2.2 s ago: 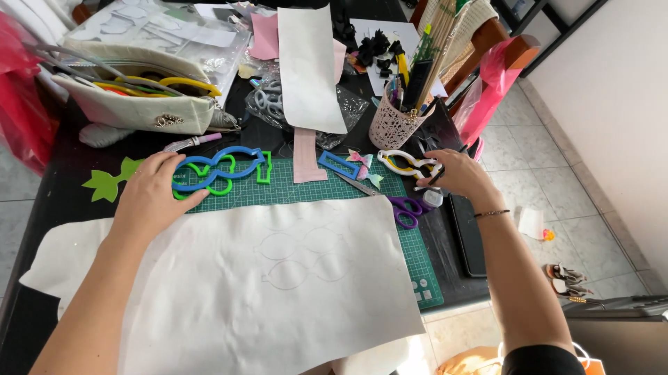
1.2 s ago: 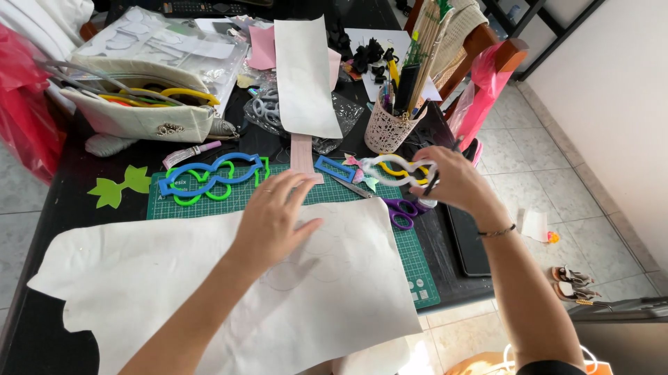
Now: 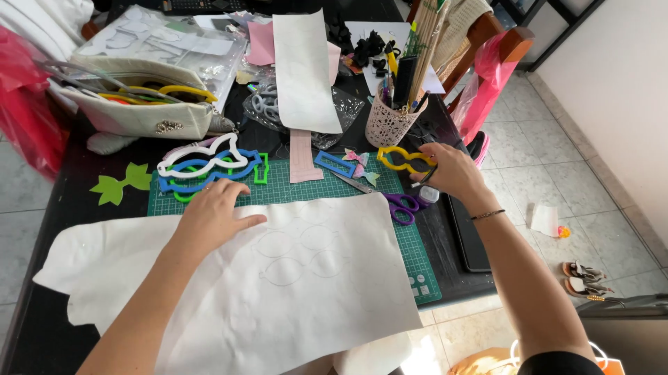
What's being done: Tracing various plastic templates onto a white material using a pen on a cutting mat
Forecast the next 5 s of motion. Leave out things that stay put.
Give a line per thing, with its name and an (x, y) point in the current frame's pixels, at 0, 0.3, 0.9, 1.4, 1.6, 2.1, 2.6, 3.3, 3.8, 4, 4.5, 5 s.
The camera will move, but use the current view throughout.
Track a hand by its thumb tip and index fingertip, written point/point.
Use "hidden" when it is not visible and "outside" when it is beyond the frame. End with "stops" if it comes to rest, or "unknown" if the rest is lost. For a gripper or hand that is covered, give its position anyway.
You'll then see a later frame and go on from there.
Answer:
yellow bow template: (407, 160) (403, 188) (329, 262) (316, 260) (315, 258) (313, 261) stops
black pen: (433, 171) (443, 202) (374, 259) (378, 256) (378, 255) (378, 255) (380, 254) (378, 253) (342, 243) (328, 252) (316, 260) (322, 252)
large white material sheet: (245, 284) (244, 288) (237, 260) stops
left hand: (261, 216)/(245, 191) (267, 236)/(246, 204) (263, 194)/(252, 181) (300, 288)/(280, 249) (299, 278)/(284, 251) (299, 280)/(284, 253) (300, 282)/(284, 255) (308, 280)/(296, 250) (311, 283)/(296, 252) (310, 281)/(297, 252) (302, 279)/(294, 250) (305, 278)/(295, 250)
right hand: (410, 177)/(422, 150) (408, 212)/(416, 177) (339, 281)/(343, 239) (347, 269)/(347, 239) (347, 262)/(346, 240) (346, 264)/(344, 242) (347, 265)/(345, 243) (344, 264)/(345, 248) (319, 251)/(331, 244) (307, 255)/(318, 253) (291, 265)/(305, 259) (301, 258)/(314, 256)

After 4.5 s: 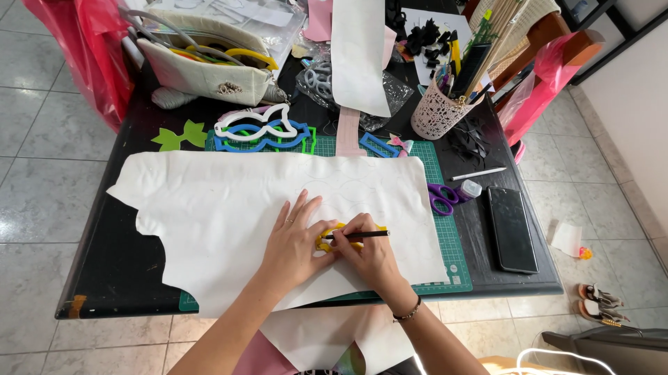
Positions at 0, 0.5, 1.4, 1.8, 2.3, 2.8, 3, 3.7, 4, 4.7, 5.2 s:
black pen: (357, 235) (362, 229) (367, 203) (373, 202) (362, 219) (373, 231) (379, 239) (394, 221) (403, 222) (398, 220) (392, 223)
right hand: (332, 236)/(346, 233) (341, 232)/(353, 232) (353, 219)/(358, 213) (356, 212)/(362, 207) (342, 225)/(353, 223) (357, 227)/(366, 227) (360, 233)/(371, 234) (375, 218)/(383, 220) (384, 222)/(394, 221) (377, 222)/(386, 222) (371, 227)/(380, 225)

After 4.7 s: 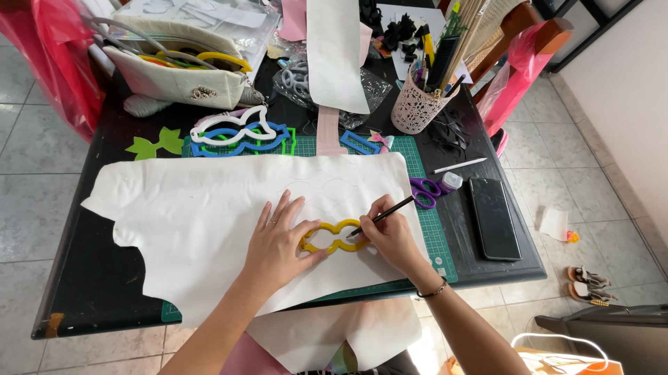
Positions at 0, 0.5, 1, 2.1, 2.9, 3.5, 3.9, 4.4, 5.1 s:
yellow bow template: (337, 236) (336, 237) (337, 236) (374, 271) (404, 266) (402, 266) (402, 265) (404, 266) (399, 264)
black pen: (381, 216) (375, 220) (373, 198) (435, 263) (465, 259) (464, 258) (463, 257) (473, 253) (414, 261)
left hand: (331, 254)/(319, 224) (330, 254)/(319, 224) (330, 254)/(318, 225) (365, 290)/(355, 255) (391, 284)/(384, 252) stops
right hand: (360, 220)/(368, 219) (355, 225)/(364, 222) (365, 214)/(367, 208) (407, 279)/(399, 255) (437, 273)/(430, 252) (435, 271)/(428, 250) (435, 271)/(428, 251) (447, 258)/(437, 240) (391, 263)/(404, 261)

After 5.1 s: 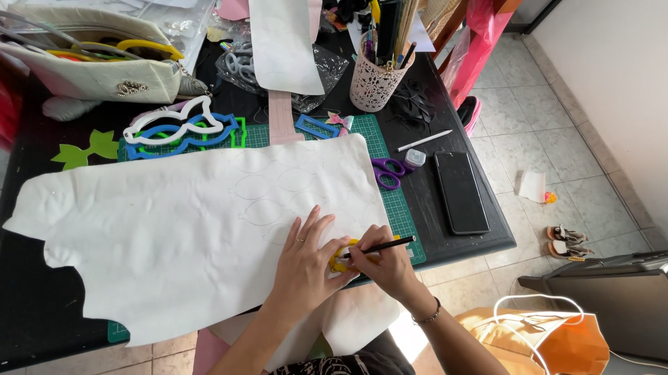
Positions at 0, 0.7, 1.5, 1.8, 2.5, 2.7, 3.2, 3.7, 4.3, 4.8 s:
black pen: (377, 247) (372, 243) (375, 225) (377, 218) (382, 232) (378, 236) (383, 240) (398, 246) (404, 225) (418, 228)
right hand: (354, 251)/(366, 248) (348, 251)/(361, 249) (358, 243)/(369, 238) (361, 236)/(369, 231) (356, 241)/(368, 243) (351, 244)/(361, 245) (362, 240)/(373, 243) (373, 243)/(385, 246) (381, 229)/(391, 232) (394, 230)/(405, 233)

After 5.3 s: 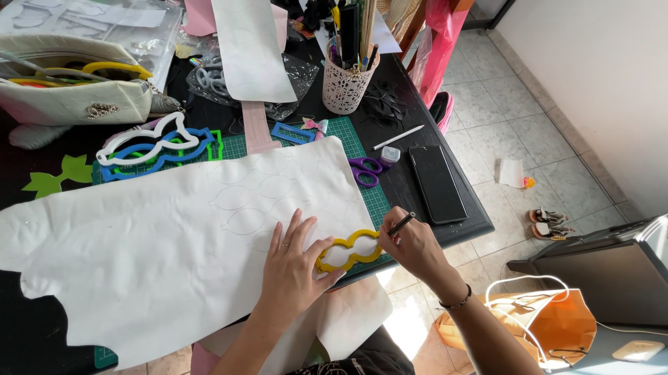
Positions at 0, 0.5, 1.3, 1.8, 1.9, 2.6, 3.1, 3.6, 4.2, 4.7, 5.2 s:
yellow bow template: (350, 250) (348, 251) (351, 252) (352, 252) (352, 251) (271, 262) (291, 250) stops
black pen: (398, 226) (390, 227) (385, 209) (387, 205) (396, 208) (391, 240) (353, 229) stops
left hand: (343, 268)/(332, 242) (340, 269)/(332, 242) (342, 271)/(331, 244) (342, 272)/(331, 244) (342, 272)/(333, 243) (264, 284)/(247, 251) (282, 271)/(269, 238) (284, 271)/(267, 242) (283, 271)/(267, 243) (285, 274)/(266, 245) (288, 273)/(273, 243)
right hand: (379, 231)/(388, 232) (365, 236)/(376, 236) (369, 227)/(381, 222) (374, 223)/(383, 220) (378, 217)/(383, 218) (376, 227)/(354, 222) (325, 249)/(317, 227) (326, 249)/(318, 229) (325, 250)/(318, 231) (326, 251)/(319, 232) (329, 246)/(319, 235)

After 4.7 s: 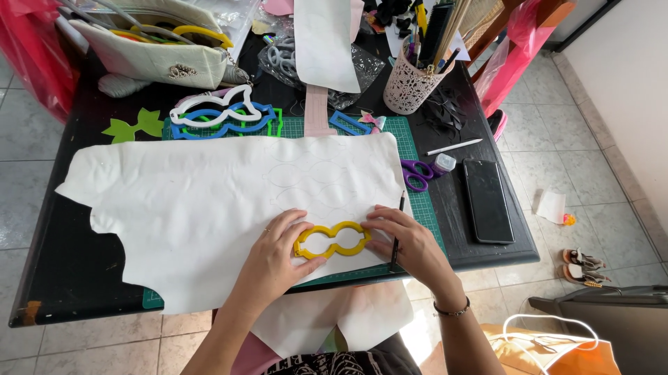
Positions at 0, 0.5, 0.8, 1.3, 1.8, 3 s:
black pen: (398, 231) (399, 232) (426, 214) (340, 235) (337, 233) (348, 204)
right hand: (367, 245)/(363, 225) (371, 240)/(363, 228) (399, 206)/(394, 202) (310, 240)/(326, 234) (311, 241)/(325, 235) (333, 225)/(339, 218)

